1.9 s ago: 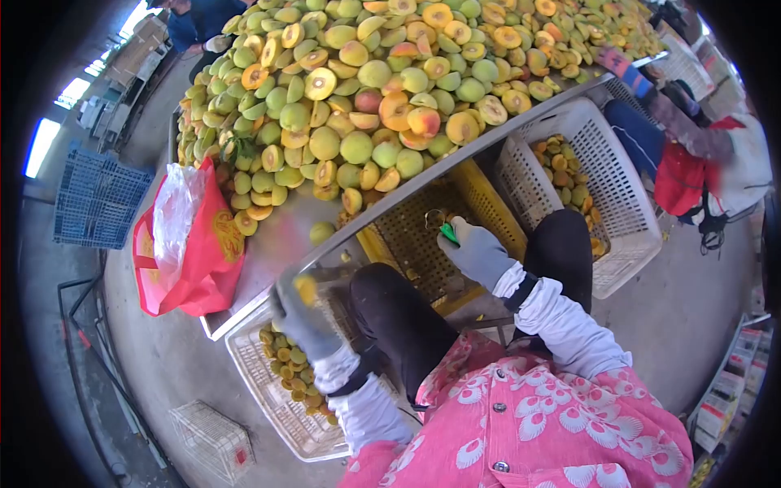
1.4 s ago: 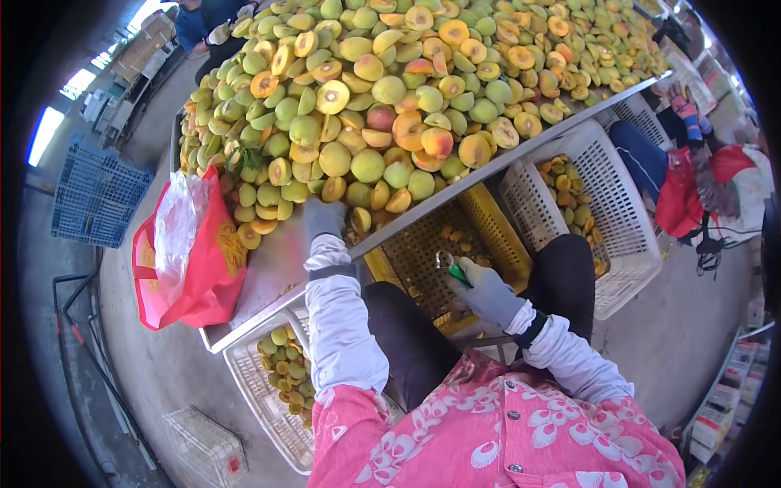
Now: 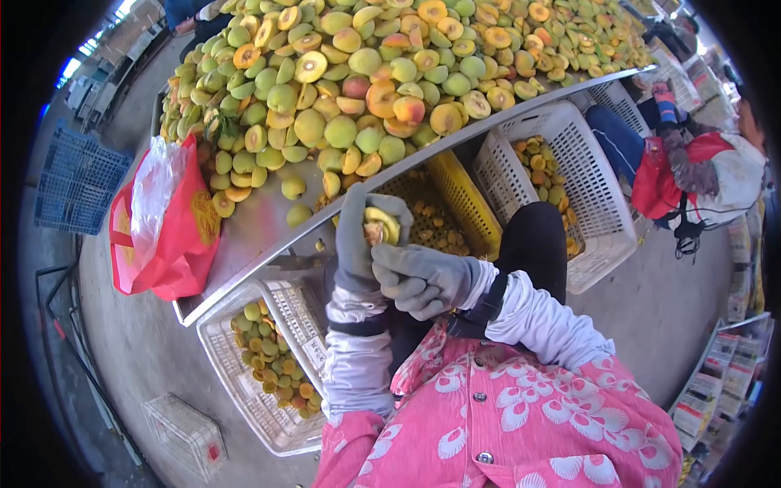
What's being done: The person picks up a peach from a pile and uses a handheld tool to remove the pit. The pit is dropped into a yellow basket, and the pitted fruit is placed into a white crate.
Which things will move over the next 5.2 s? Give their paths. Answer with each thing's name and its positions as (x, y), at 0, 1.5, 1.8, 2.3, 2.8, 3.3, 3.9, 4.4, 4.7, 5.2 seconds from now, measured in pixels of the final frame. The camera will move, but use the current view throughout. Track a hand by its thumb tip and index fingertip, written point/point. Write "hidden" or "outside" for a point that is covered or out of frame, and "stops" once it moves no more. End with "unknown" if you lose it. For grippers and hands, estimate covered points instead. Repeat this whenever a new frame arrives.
green-handled pitting tool: (377, 240) (366, 240) (381, 266) (441, 350) (414, 256) (429, 233) (433, 214) (434, 249) (411, 249) (416, 237)
peach half: (381, 226) (342, 232) (354, 257) (379, 248) (403, 240) (390, 227) (361, 270) hidden hidden hidden
left hand: (356, 190)/(392, 205) (343, 223)/(342, 210) (323, 250)/(344, 235) (366, 233)/(377, 241) (376, 220)/(414, 223) (384, 215)/(387, 206) (358, 263)/(349, 254) (265, 151)/(243, 129) (265, 168)/(255, 153) (411, 263)/(372, 228)
right hand: (387, 245)/(399, 278) (359, 249)/(370, 245) (371, 272)/(375, 266) (386, 274)/(403, 308) (411, 257)/(426, 286) (423, 241)/(433, 237) (430, 232)/(439, 226) (422, 255)/(430, 248) (402, 262)/(407, 256) (403, 257)/(388, 252)

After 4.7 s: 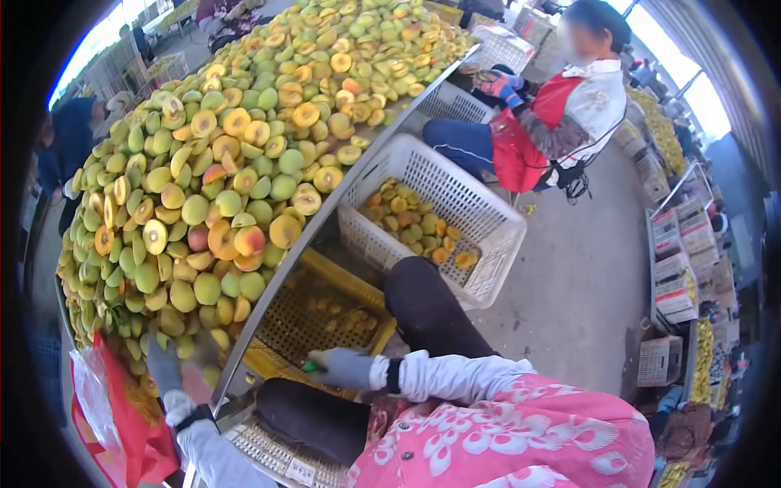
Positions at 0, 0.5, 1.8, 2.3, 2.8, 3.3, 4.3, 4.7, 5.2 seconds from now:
green-handled pitting tool: (311, 365) (298, 368) (286, 415) (290, 407) (286, 407) (302, 351) (307, 337) (307, 341) (298, 375)
peach half: hidden (289, 394) (259, 418) (271, 399) (282, 381) (272, 362) hidden hidden hidden
left hand: (165, 342)/(152, 330) (306, 394)/(260, 381) (214, 404)/(255, 396) (242, 367)/(266, 367) (241, 360)/(281, 355) (268, 364)/(263, 351) (178, 417)/(171, 415) (176, 363)/(180, 373) (179, 346)/(174, 349)
right hand: (309, 380)/(312, 372) (297, 392)/(285, 390) (285, 432)/(289, 419) (288, 416)/(312, 428) (295, 413)/(317, 424) (298, 365)/(306, 364) (304, 348)/(307, 348) (304, 352)/(310, 353) (293, 388)/(295, 387)

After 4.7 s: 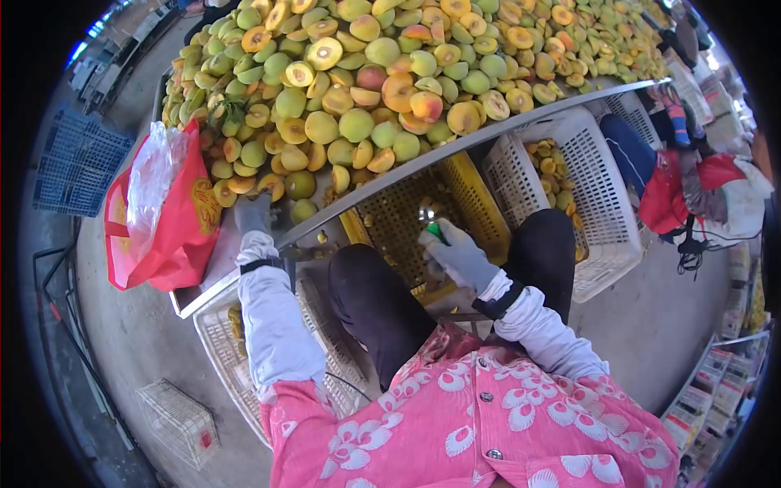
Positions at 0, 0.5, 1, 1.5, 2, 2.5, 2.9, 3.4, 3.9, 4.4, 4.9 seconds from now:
green-handled pitting tool: (433, 227) (413, 251) (395, 231) (407, 247) (412, 244) (446, 217) (432, 245) (381, 227) (409, 277) (428, 313) (433, 240)
peach half: hidden hidden (371, 206) (397, 223) (377, 219) (349, 277) hidden hidden hidden hidden hidden
peach half: hidden hidden hidden hidden hidden hidden hidden (349, 214) (394, 265) (379, 271) (248, 316)
left hand: (267, 184)/(264, 196) (280, 170)/(272, 171) (366, 196)/(371, 175) (359, 197)/(401, 199) (352, 198)/(392, 201) (323, 272)/(319, 268) (269, 175)/(265, 178) (338, 201)/(343, 190) (367, 251)/(395, 238) (345, 252)/(388, 253) (259, 297)/(238, 295)
right hand: (425, 235)/(427, 240) (402, 262)/(400, 263) (386, 247)/(397, 241) (396, 260)/(408, 256) (413, 255)/(415, 282) (440, 224)/(451, 224) (427, 247)/(433, 247) (374, 242)/(384, 239) (398, 285)/(413, 277) (418, 286)/(412, 313) (426, 247)/(437, 242)

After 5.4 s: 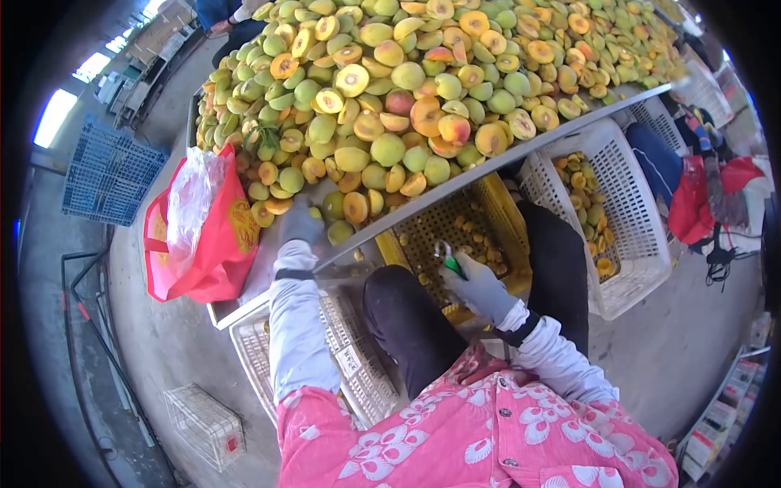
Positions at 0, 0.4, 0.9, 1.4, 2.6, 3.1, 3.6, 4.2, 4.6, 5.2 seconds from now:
green-handled pitting tool: (450, 261) (433, 280) (456, 291) (453, 261) (437, 256) (462, 275) (465, 279) (468, 274) (470, 272) (456, 259)
peach half: hidden (407, 270) (447, 265) (428, 254) hidden hidden hidden hidden hidden hidden
peach half: hidden hidden hidden hidden (420, 225) (453, 258) (456, 251) (431, 259) hidden hidden
left hand: (313, 215)/(310, 201) (398, 259)/(415, 234) (413, 251)/(440, 234) (405, 241)/(422, 231) (398, 224)/(420, 211) (430, 247)/(449, 218) (447, 227)/(464, 227) (416, 249)/(420, 237) (286, 291)/(263, 284) (330, 195)/(340, 188)
right hand: (445, 273)/(448, 272) (426, 294)/(437, 292) (447, 294)/(450, 326) (451, 273)/(459, 264) (432, 269)/(434, 259) (453, 285)/(462, 269) (460, 272)/(462, 313) (450, 265)/(460, 262) (463, 277)/(472, 275) (453, 275)/(458, 270)

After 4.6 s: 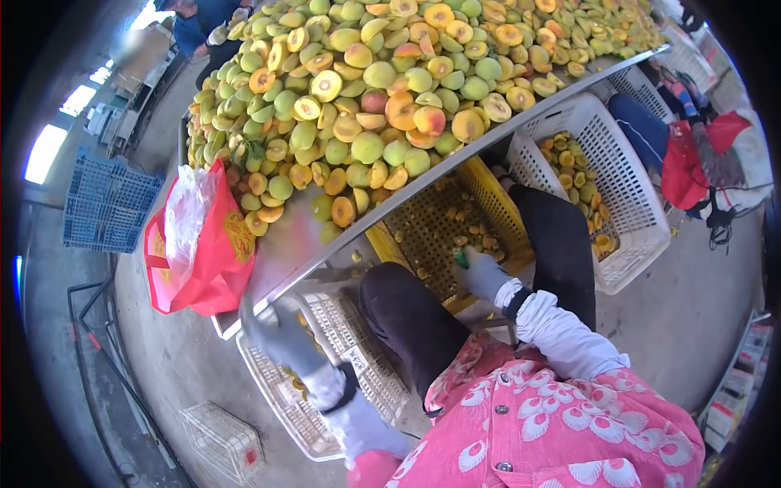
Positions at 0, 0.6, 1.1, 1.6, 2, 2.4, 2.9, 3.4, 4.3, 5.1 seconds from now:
green-handled pitting tool: (461, 259) (441, 245) (450, 234) (453, 218) (443, 223) (459, 222) (467, 239) (463, 214) (471, 226) (442, 247)
peach half: hidden (323, 196) (426, 216) (438, 198) (433, 198) (447, 205) (427, 216) (438, 230) (416, 233) (431, 237)
left hand: (280, 291)/(258, 287) (314, 195)/(324, 189) (383, 200)/(420, 188) (411, 170)/(440, 183) (403, 168)/(431, 179) (430, 174)/(456, 187) (419, 203)/(433, 194) (422, 222)/(432, 216) (394, 225)/(408, 211) (436, 232)/(425, 213)
right hand: (454, 264)/(464, 262) (438, 260)/(444, 255) (440, 251)/(452, 234) (445, 238)/(450, 224) (432, 239)/(439, 260) (445, 238)/(456, 264) (460, 256)/(466, 275) (441, 226)/(445, 221) (460, 241)/(472, 237) (438, 256)/(439, 253)

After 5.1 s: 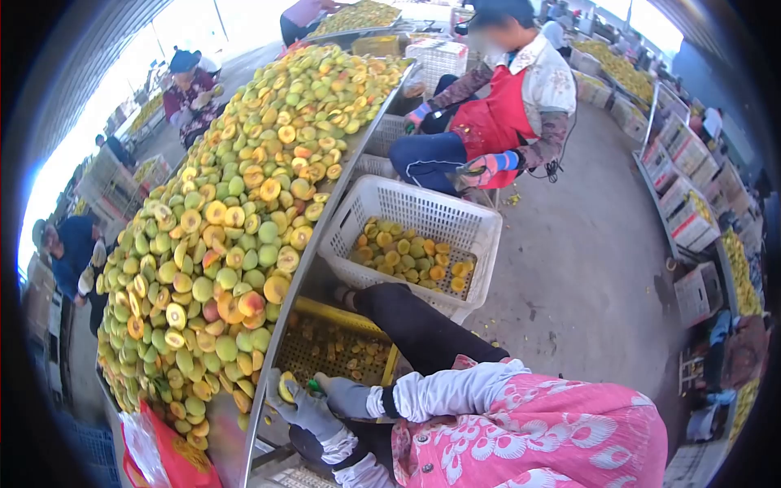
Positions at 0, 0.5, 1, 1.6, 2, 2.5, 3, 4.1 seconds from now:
green-handled pitting tool: (314, 386) (347, 367) (353, 394) (360, 388) (363, 385) (364, 392) (352, 309) (336, 356)
peach half: (288, 387) (268, 439) hidden hidden hidden hidden hidden hidden
left hand: (286, 382)/(275, 374) (270, 436)/(257, 436) unknown
right hand: (314, 393)/(316, 390) (342, 374)/(349, 372) (350, 403)/(359, 404) (359, 396)/(370, 397) (358, 391)/(370, 399) (357, 398)/(366, 401) (345, 294)/(339, 308) (326, 339)/(321, 360)

